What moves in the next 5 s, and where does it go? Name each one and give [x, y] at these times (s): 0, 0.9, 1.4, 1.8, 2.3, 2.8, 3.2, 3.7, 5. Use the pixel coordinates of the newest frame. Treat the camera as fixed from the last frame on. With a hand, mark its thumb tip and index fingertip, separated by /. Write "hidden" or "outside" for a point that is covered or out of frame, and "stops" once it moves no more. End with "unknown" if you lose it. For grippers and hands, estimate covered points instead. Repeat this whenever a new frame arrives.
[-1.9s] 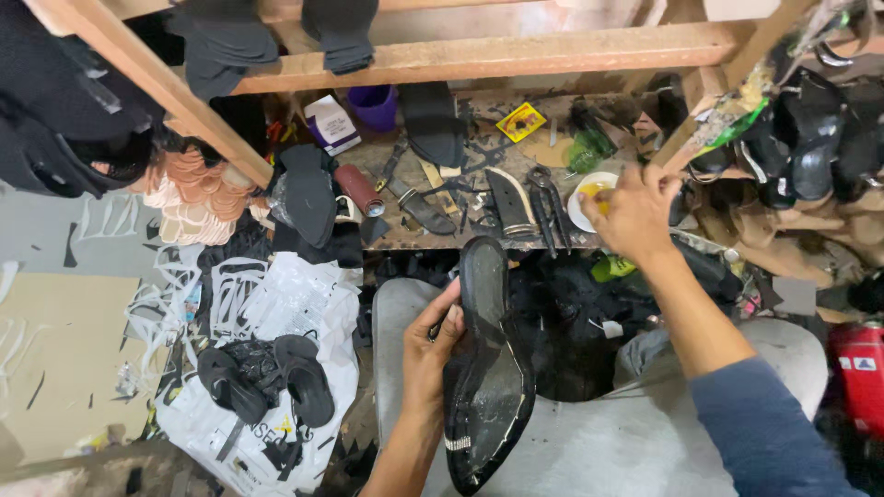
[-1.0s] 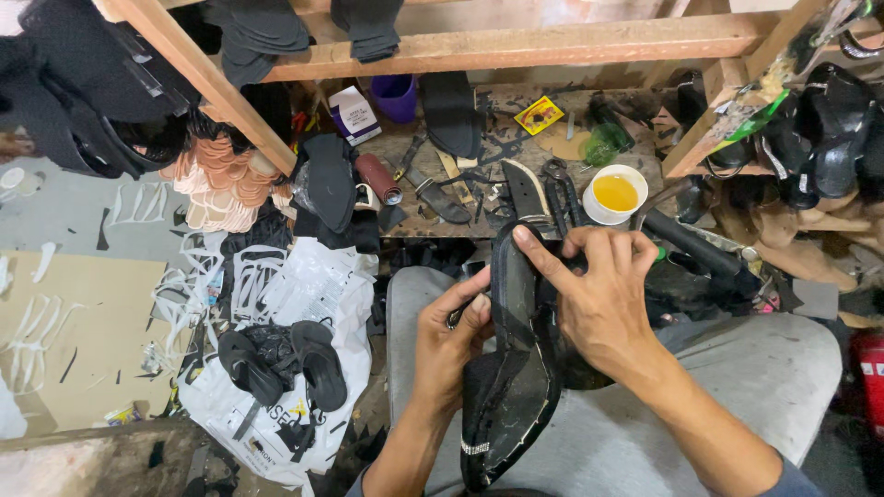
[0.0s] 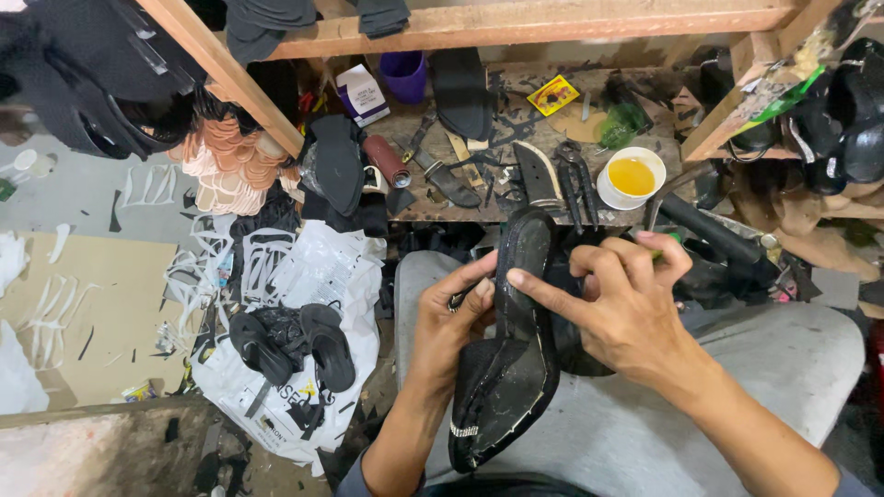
black pointed sandal with rhinestone strap: [508, 342] [489, 330] [520, 313] [522, 331] [491, 319] [514, 316] [546, 248] [619, 264] [610, 245]
left hand: [487, 287]/[499, 257] [470, 283]/[478, 255] [498, 268]/[508, 238] [498, 280]/[510, 245] [464, 266]/[475, 232] [486, 271]/[498, 233] [490, 216]/[476, 171] [522, 261]/[531, 194] [535, 336]/[564, 290]
right hand: [587, 297]/[515, 282] [636, 183]/[622, 160] [590, 295]/[553, 268] [584, 325]/[530, 300] [528, 442]/[496, 360] outside/[516, 401] [738, 325]/[648, 263] [865, 320]/[768, 263] outside

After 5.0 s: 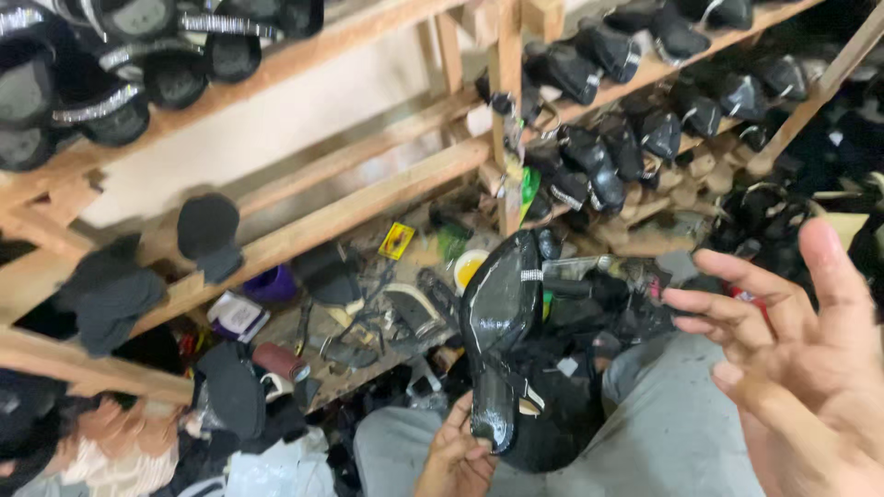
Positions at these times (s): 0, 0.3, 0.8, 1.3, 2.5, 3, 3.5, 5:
black pointed sandal with rhinestone strap: [497, 331] [571, 294] [703, 36] outside outside [144, 4] outside outside
gray and blue baseball cap: hidden outside outside outside hidden outside [709, 12] [635, 342]
left hand: [482, 447]/[487, 388] [543, 384]/[540, 342] [623, 199]/[629, 142] [323, 74]/outside [78, 296]/[92, 211] [192, 167]/[196, 90] outside outside
right hand: [729, 385]/[820, 269] [620, 319]/[683, 282] [593, 306]/[627, 254] [597, 185]/[672, 104] unknown

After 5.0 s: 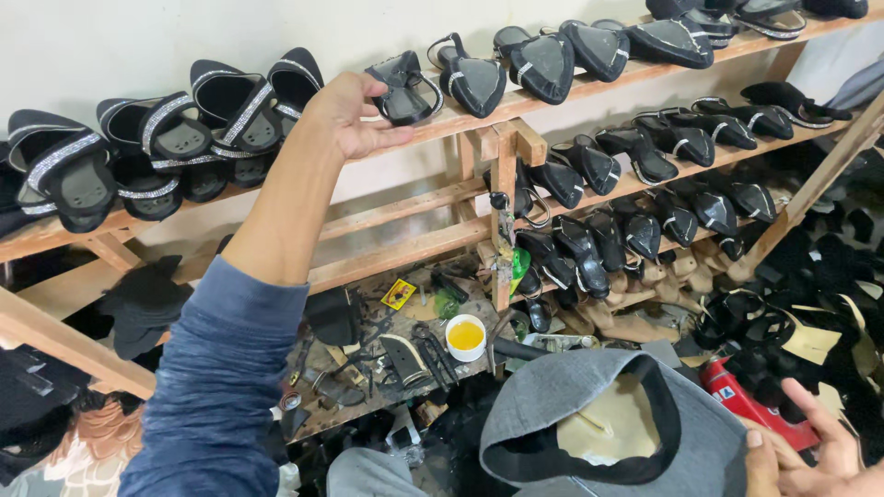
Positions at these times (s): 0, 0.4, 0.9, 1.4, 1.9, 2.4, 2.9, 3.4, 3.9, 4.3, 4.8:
gray and blue baseball cap: [608, 421] [602, 424] [569, 454] outside outside outside [247, 477] outside hidden hidden hidden
left hand: [381, 84]/[385, 88] [380, 100]/[384, 105] [475, 440]/[492, 403] outside outside outside outside outside [343, 427]/[345, 422] [357, 381]/[360, 372] [382, 371]/[383, 359]
right hand: [762, 426]/[827, 408] [754, 428]/outside [657, 428]/[754, 381] [551, 476]/[583, 392] outside/[454, 421] [446, 466]/[446, 416] [468, 464]/[471, 417] [487, 451]/[490, 405] [543, 473]/[551, 426] [551, 462]/[551, 414] [522, 450]/[526, 409]

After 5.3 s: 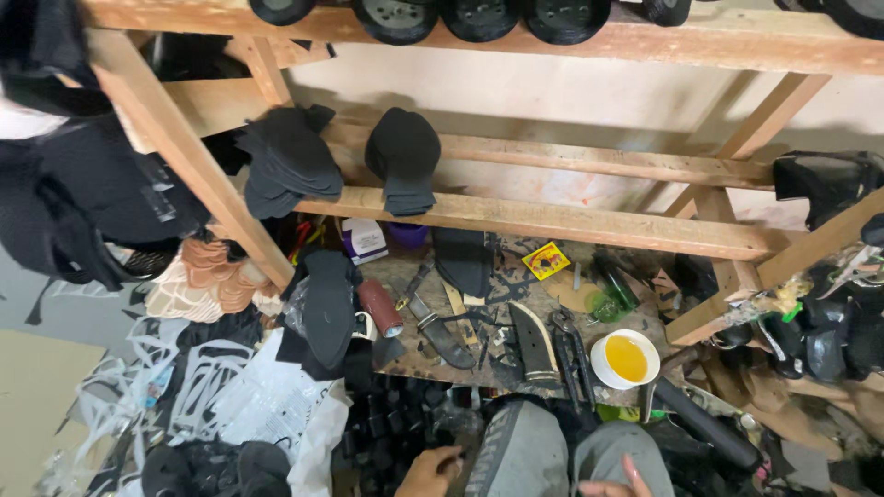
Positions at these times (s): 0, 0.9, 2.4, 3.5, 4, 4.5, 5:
left hand: [467, 442]/[469, 429] outside [431, 451]/[485, 414] [523, 481]/[540, 470] [520, 486]/[537, 475] [513, 475]/[533, 469] [513, 479]/[535, 470]
right hand: [586, 464]/[611, 419] [595, 487]/[639, 432] [610, 407]/[648, 349] outside/[574, 489] outside/[569, 493] outside outside

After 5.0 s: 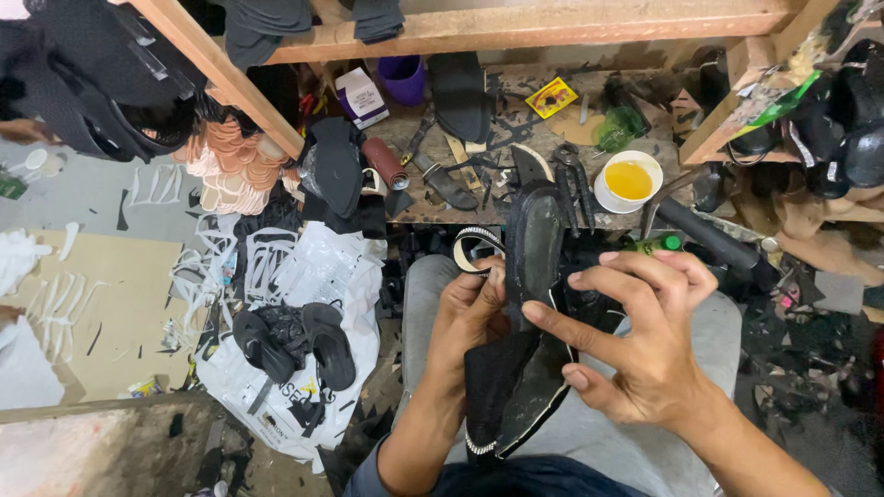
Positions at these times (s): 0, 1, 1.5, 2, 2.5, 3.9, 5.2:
black pointed sandal with rhinestone strap: [522, 324] [530, 322] [520, 328] [509, 334] [505, 301] [531, 296] [535, 318]
left hand: [497, 278]/[519, 273] [501, 277]/[513, 275] [502, 270]/[542, 269] [457, 314]/[485, 315] [475, 282]/[519, 273] [503, 294]/[529, 303] [494, 284]/[521, 277]
right hand: [560, 367]/[535, 306] [577, 358]/[543, 324] [601, 301]/[601, 234] [634, 161]/[634, 132] [590, 192]/[608, 179] [576, 355]/[546, 296] [559, 403]/[530, 331]

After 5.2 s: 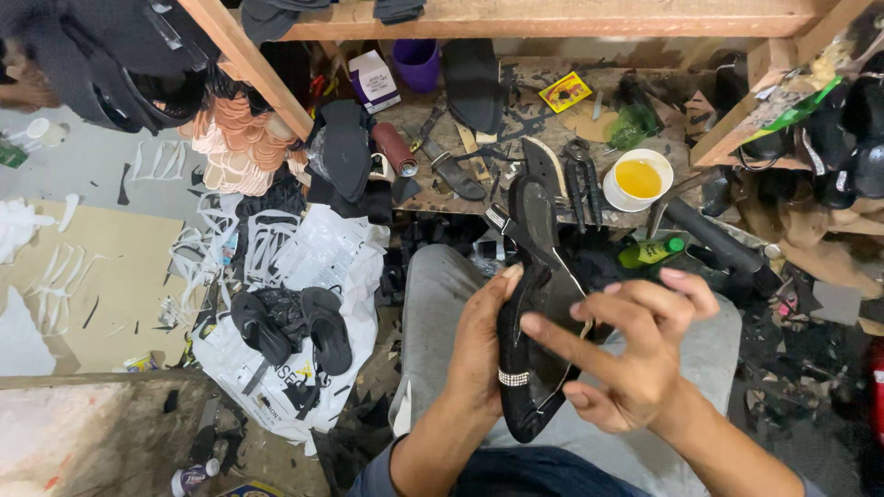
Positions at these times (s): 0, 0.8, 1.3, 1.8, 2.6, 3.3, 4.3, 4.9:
black pointed sandal with rhinestone strap: [539, 311] [537, 300] [529, 303] [505, 295] [546, 275] [554, 287] [558, 290] [565, 294]
left hand: [500, 274]/[527, 269] [510, 279]/[540, 262] [482, 287]/[535, 277] [467, 274]/[517, 270] [511, 244]/[539, 240] [519, 255]/[545, 249] [531, 251]/[555, 258] [538, 255]/[563, 265]
right hand: [562, 393]/[535, 321] [576, 342]/[557, 298] [631, 216]/[605, 200] [605, 171]/[623, 164] [555, 339]/[539, 270] [567, 363]/[543, 298] [574, 399]/[544, 338] [567, 399]/[538, 350]

